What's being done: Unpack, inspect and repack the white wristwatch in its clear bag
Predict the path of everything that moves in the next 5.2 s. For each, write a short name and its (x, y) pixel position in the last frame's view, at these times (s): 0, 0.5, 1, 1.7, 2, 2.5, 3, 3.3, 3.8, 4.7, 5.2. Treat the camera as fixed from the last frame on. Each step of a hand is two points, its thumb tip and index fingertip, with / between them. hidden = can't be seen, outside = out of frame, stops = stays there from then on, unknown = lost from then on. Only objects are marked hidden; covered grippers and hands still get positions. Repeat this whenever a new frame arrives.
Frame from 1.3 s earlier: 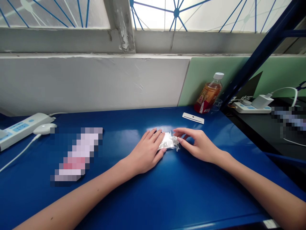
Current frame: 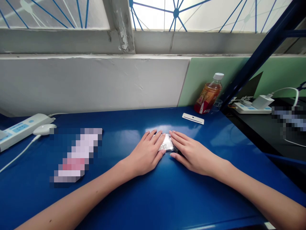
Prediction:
white wristwatch: hidden hidden hidden (179, 138) (179, 140) (170, 143) (168, 141) (168, 141) (168, 141) (167, 140) (166, 137)
clear plastic bag with white card and round tag: (166, 142) (167, 143) (168, 142) (179, 140) (180, 145) (172, 149) (169, 145) (168, 146) (169, 145) (168, 144) (165, 139)
left hand: (165, 150)/(167, 137) (165, 151)/(168, 137) (166, 150)/(166, 135) (161, 146)/(165, 132) (157, 144)/(158, 126) (170, 164)/(165, 133) (166, 160)/(163, 131) (166, 162)/(163, 131) (166, 161)/(162, 132) (165, 158)/(160, 132) (159, 144)/(157, 133)
right hand: (172, 155)/(167, 139) (173, 155)/(166, 141) (179, 139)/(170, 135) (188, 128)/(187, 131) (181, 128)/(179, 129) (177, 137)/(174, 130) (178, 161)/(171, 129) (177, 161)/(171, 129) (178, 160)/(170, 129) (177, 160)/(171, 129) (179, 141)/(175, 137)

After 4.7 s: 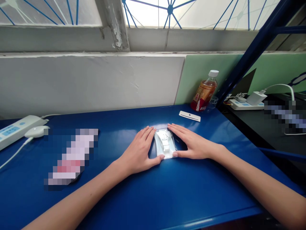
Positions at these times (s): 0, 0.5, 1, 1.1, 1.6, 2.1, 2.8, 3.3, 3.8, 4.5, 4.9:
left hand: (162, 156)/(157, 130) (155, 143)/(154, 131) (159, 150)/(155, 132) (158, 151)/(155, 132) (158, 150)/(155, 132) (159, 151)/(156, 132) (159, 151)/(155, 131) (160, 151)/(153, 132) (160, 153)/(152, 132) (157, 145)/(157, 134) (154, 142)/(154, 125)
right hand: (174, 158)/(167, 127) (175, 139)/(172, 135) (173, 148)/(168, 128) (173, 148)/(168, 128) (172, 149)/(167, 129) (173, 149)/(167, 128) (173, 148)/(168, 128) (173, 148)/(169, 128) (174, 152)/(169, 128) (175, 145)/(167, 134) (175, 135)/(172, 130)

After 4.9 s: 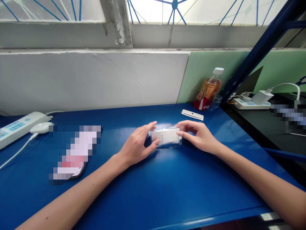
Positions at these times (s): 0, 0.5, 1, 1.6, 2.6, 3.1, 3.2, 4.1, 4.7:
left hand: (157, 140)/(157, 123) (163, 149)/(159, 131) (164, 153)/(157, 131) (163, 155)/(156, 131) (160, 152)/(162, 134) (161, 153)/(162, 136) (161, 153)/(162, 136) (158, 152)/(160, 136) (161, 148)/(160, 132)
right hand: (178, 133)/(175, 129) (178, 133)/(174, 130) (174, 152)/(169, 129) (174, 151)/(171, 130) (176, 140)/(168, 132) (176, 140)/(166, 136) (177, 139)/(167, 136) (182, 137)/(172, 133) (179, 142)/(171, 136)

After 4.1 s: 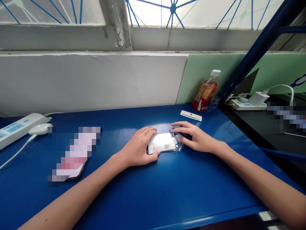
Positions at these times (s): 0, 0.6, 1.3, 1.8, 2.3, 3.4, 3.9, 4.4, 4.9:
white wristwatch: hidden hidden (173, 138) (176, 138) (179, 137) (191, 125) (192, 128) (193, 126) (184, 128)
clear plastic bag with white card and round tag: (164, 142) (163, 141) (162, 140) (161, 140) (162, 140) (163, 140) (163, 141) (149, 135) (149, 135)
left hand: (158, 152)/(159, 136) (161, 149)/(159, 133) (159, 147)/(158, 134) (161, 149)/(158, 133) (160, 148)/(159, 134) (162, 150)/(158, 136) (162, 150)/(158, 131) (164, 152)/(161, 129) (187, 149)/(191, 153)
right hand: (181, 137)/(171, 133) (178, 143)/(170, 137) (177, 142)/(172, 138) (178, 146)/(172, 135) (180, 145)/(177, 138) (181, 128)/(186, 125) (192, 111)/(189, 119) (193, 116)/(184, 111) (185, 109)/(172, 106)

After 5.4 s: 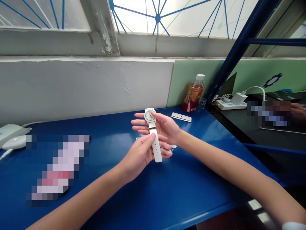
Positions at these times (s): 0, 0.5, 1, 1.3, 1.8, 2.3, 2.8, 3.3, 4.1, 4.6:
left hand: (160, 134)/(168, 142) (159, 137)/(168, 145) (160, 134)/(170, 142) (158, 134)/(169, 142) (158, 133)/(168, 141) (159, 134)/(169, 140) (157, 135)/(169, 139) (155, 132)/(164, 136) (162, 138)/(170, 139) (163, 137)/(170, 140)
right hand: (149, 113)/(135, 115) (150, 113)/(134, 116) (152, 110)/(137, 116) (153, 111)/(138, 115) (154, 110)/(138, 113) (155, 110)/(141, 114) (157, 109)/(140, 115) (156, 110)/(145, 112) (151, 116)/(142, 112) (157, 106)/(141, 112)

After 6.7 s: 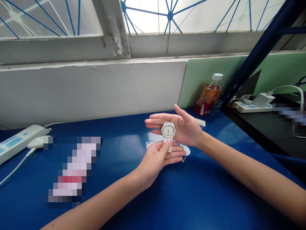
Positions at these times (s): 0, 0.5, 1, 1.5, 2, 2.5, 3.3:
white wristwatch: (168, 133) (170, 135) (171, 134) (176, 141) (182, 142) (177, 144) (174, 146)
clear plastic bag with white card and round tag: (152, 146) (152, 146) (152, 146) (152, 146) (169, 151) (166, 151) (166, 150)
left hand: (176, 138)/(181, 146) (175, 142)/(185, 149) (178, 139)/(184, 147) (169, 147)/(170, 137) (167, 161)/(166, 143) (163, 159)/(166, 142) (164, 160)/(165, 143)
right hand: (172, 105)/(153, 118) (177, 102)/(152, 120) (176, 100)/(153, 117) (185, 140)/(176, 135) (190, 136)/(185, 137) (180, 142)/(179, 141) (178, 148)/(175, 145)

